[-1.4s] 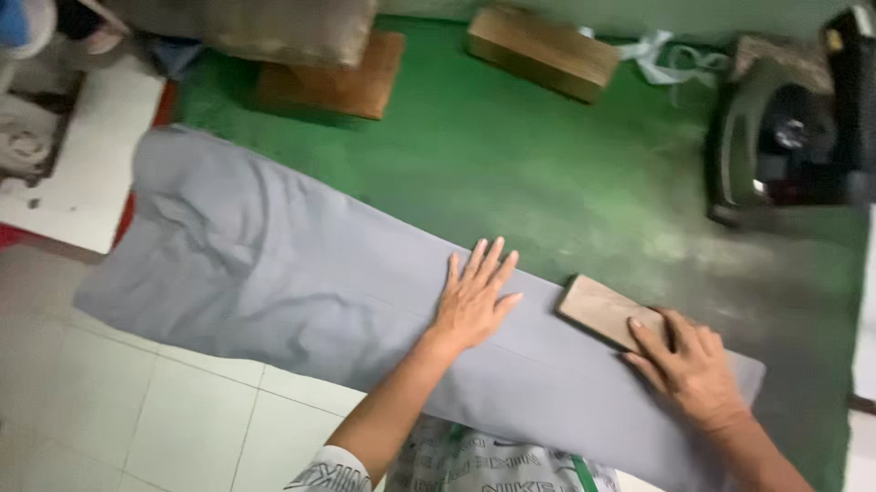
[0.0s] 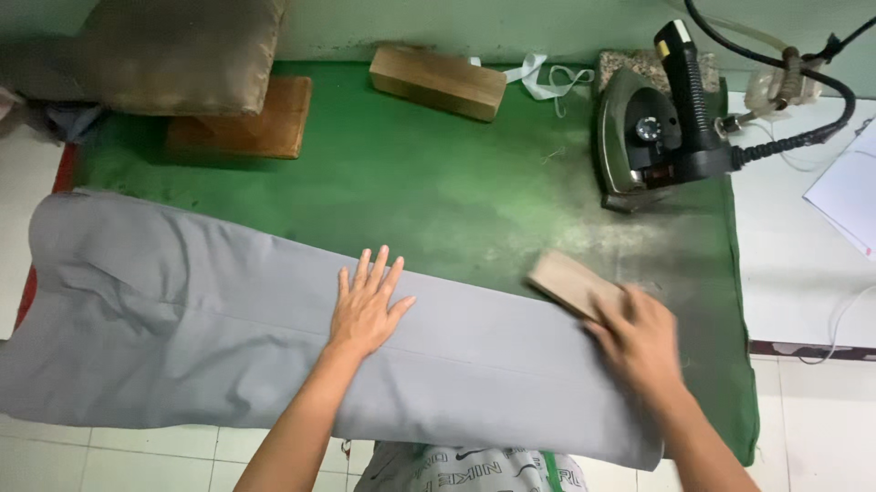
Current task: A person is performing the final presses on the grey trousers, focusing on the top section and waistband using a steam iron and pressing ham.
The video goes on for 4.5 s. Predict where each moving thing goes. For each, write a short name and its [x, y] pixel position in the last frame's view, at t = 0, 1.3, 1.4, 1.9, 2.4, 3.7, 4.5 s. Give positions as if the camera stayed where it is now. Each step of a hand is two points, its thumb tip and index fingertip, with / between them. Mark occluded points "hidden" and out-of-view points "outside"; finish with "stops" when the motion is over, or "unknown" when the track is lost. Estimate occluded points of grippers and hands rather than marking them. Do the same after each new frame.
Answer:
grey trousers: [308, 342] [328, 339] [340, 330] [364, 306] stops
light wooden clapper block: [582, 291] [545, 215] stops
left hand: [412, 305]/[400, 265] [254, 240]/[258, 242] [256, 228]/[263, 232] [313, 297]/[293, 269] [292, 357]/[272, 331] [357, 347]/[341, 311] [342, 348]/[327, 311]
right hand: [588, 329]/[596, 303] [682, 346]/[683, 352] [694, 332]/[694, 341] [716, 353]/[721, 398] [706, 363]/[724, 382] [377, 366]/[391, 319] [677, 364]/[704, 392]

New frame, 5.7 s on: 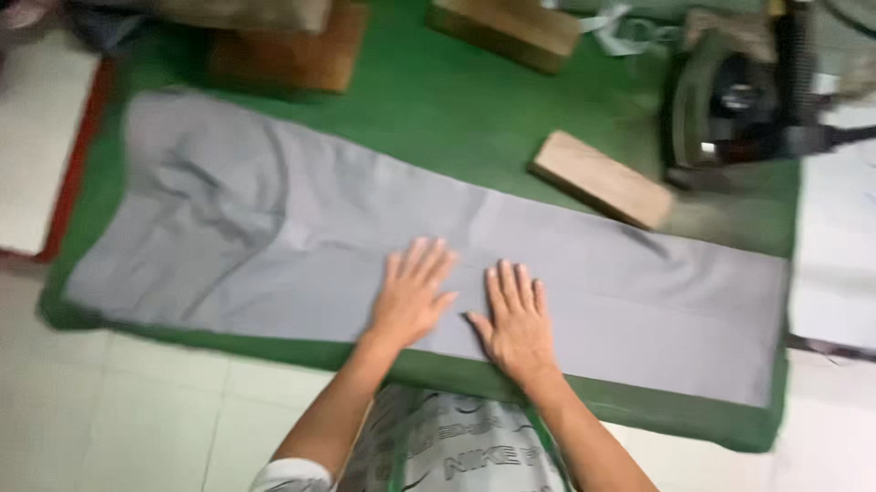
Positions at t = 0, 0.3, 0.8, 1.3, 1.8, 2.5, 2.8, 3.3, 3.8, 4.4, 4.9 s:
steam iron: [739, 102] [739, 102] [726, 98] [639, 230] [552, 363] [524, 299] [514, 341] [367, 306] [431, 312] [683, 375] [607, 361]
left hand: [456, 301]/[454, 260] [424, 288]/[416, 248] [452, 300]/[435, 260] [466, 312]/[448, 271] [329, 334]/[304, 301] [410, 310]/[392, 272] [363, 322]/[342, 285] [281, 325]/[271, 294] [341, 291]/[330, 251] [438, 314]/[429, 269] [481, 364]/[477, 361]
right hand: [467, 320]/[489, 278] [731, 291]/[780, 268] [741, 48]/[776, 46] unknown

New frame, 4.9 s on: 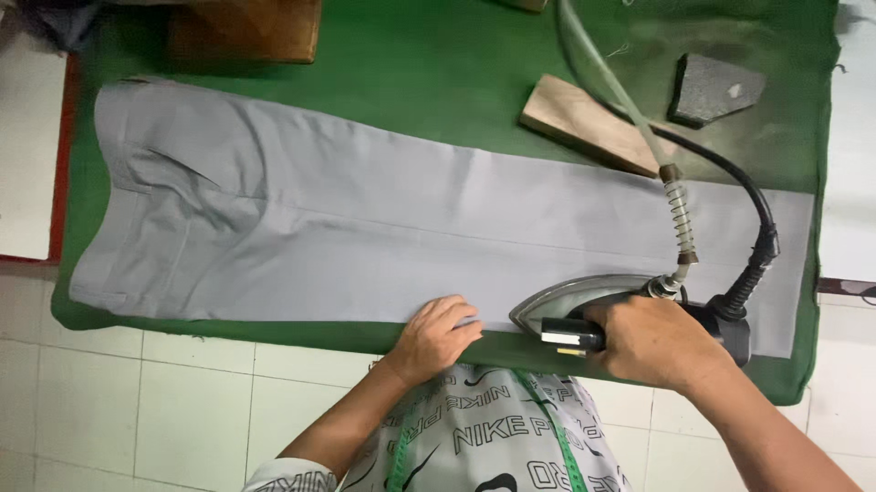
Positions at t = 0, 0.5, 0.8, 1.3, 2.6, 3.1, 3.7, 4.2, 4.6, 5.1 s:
light wooden clapper block: [595, 127] [595, 127] [595, 127] [595, 127] [595, 127] [595, 127] [453, 254] [327, 282] [370, 292] [533, 331]
steam iron: [616, 324] [645, 336] [634, 333] [490, 269] [598, 316] [632, 329] [633, 334] [514, 319] [535, 324] [715, 356]
left hand: [480, 337]/[475, 334] [471, 331]/[472, 338] [467, 356]/[466, 330] [415, 293]/[387, 248] [401, 296]/[384, 251] [509, 189]/[514, 152] [453, 285]/[456, 226] [338, 316]/[322, 267] [376, 325]/[375, 275] [524, 367]/[549, 321]
right hand: [600, 364]/[604, 352] [629, 368]/[636, 361] [614, 342]/[624, 330] [420, 280]/[473, 269] [580, 352]/[591, 337] [602, 361]/[609, 343] [598, 366]/[610, 354] [442, 360]/[488, 332] [480, 352]/[515, 335] [696, 386]/[687, 363]

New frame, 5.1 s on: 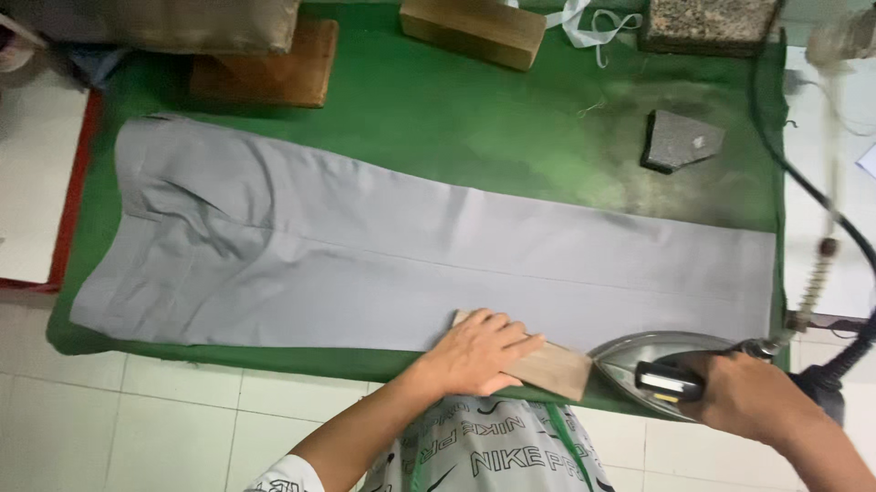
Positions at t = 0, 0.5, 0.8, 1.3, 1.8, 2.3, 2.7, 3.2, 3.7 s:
light wooden clapper block: [527, 357] [360, 293] [316, 306] [342, 326] [503, 342] [617, 373] [623, 357] [564, 326] [389, 331]
steam iron: [698, 379] [563, 310] [471, 295] [482, 355] [679, 380] [753, 175] [709, 84] [659, 112] hidden
left hand: [519, 392]/[542, 347] [371, 328]/[351, 282] [329, 335]/[294, 303] [349, 359]/[342, 311] [497, 373]/[513, 329] [600, 400]/[633, 365] [613, 386]/[637, 353] [520, 302]/[529, 288] [273, 354]/[251, 343]
right hand: [683, 409]/[673, 387] [536, 334]/[555, 320] [443, 319]/[452, 309] [468, 384]/[471, 376] [655, 404]/[661, 403] [780, 122]/[775, 161] [729, 5]/[734, 26] [568, 358]/[569, 316] [402, 362]/[397, 326]

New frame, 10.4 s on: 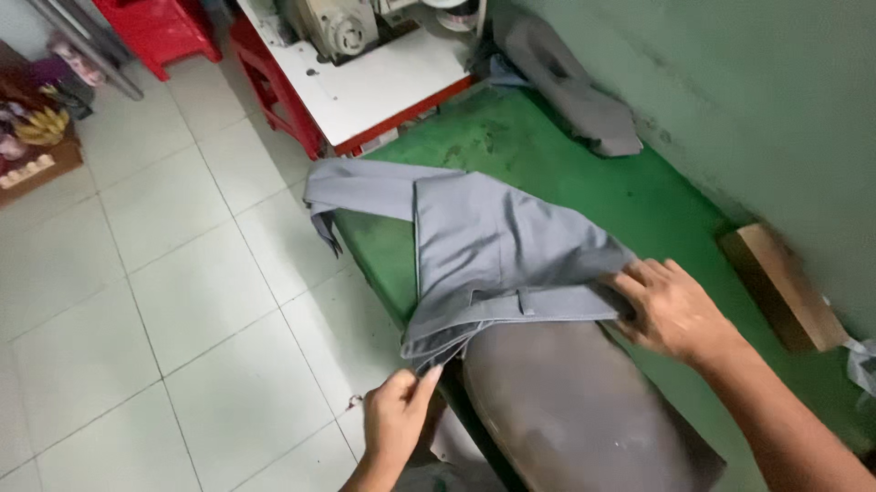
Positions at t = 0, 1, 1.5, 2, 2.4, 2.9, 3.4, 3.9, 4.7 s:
grey trousers: [465, 239] [467, 176] [515, 323] [536, 358] [527, 352] [532, 362] [524, 368] [526, 373] [508, 346]
left hand: [438, 374]/[424, 404] [382, 284]/[414, 225] outside outside outside/[674, 434] [549, 346]/[556, 311] [655, 373]/[613, 356] [662, 406]/[652, 395] [629, 474]/[655, 410]
right hand: [618, 326]/[604, 288] [647, 190]/[651, 191] [710, 426]/[713, 411] [703, 470]/[699, 471] [734, 481]/[701, 490] [716, 486]/outside [729, 478]/[698, 488] outside outside

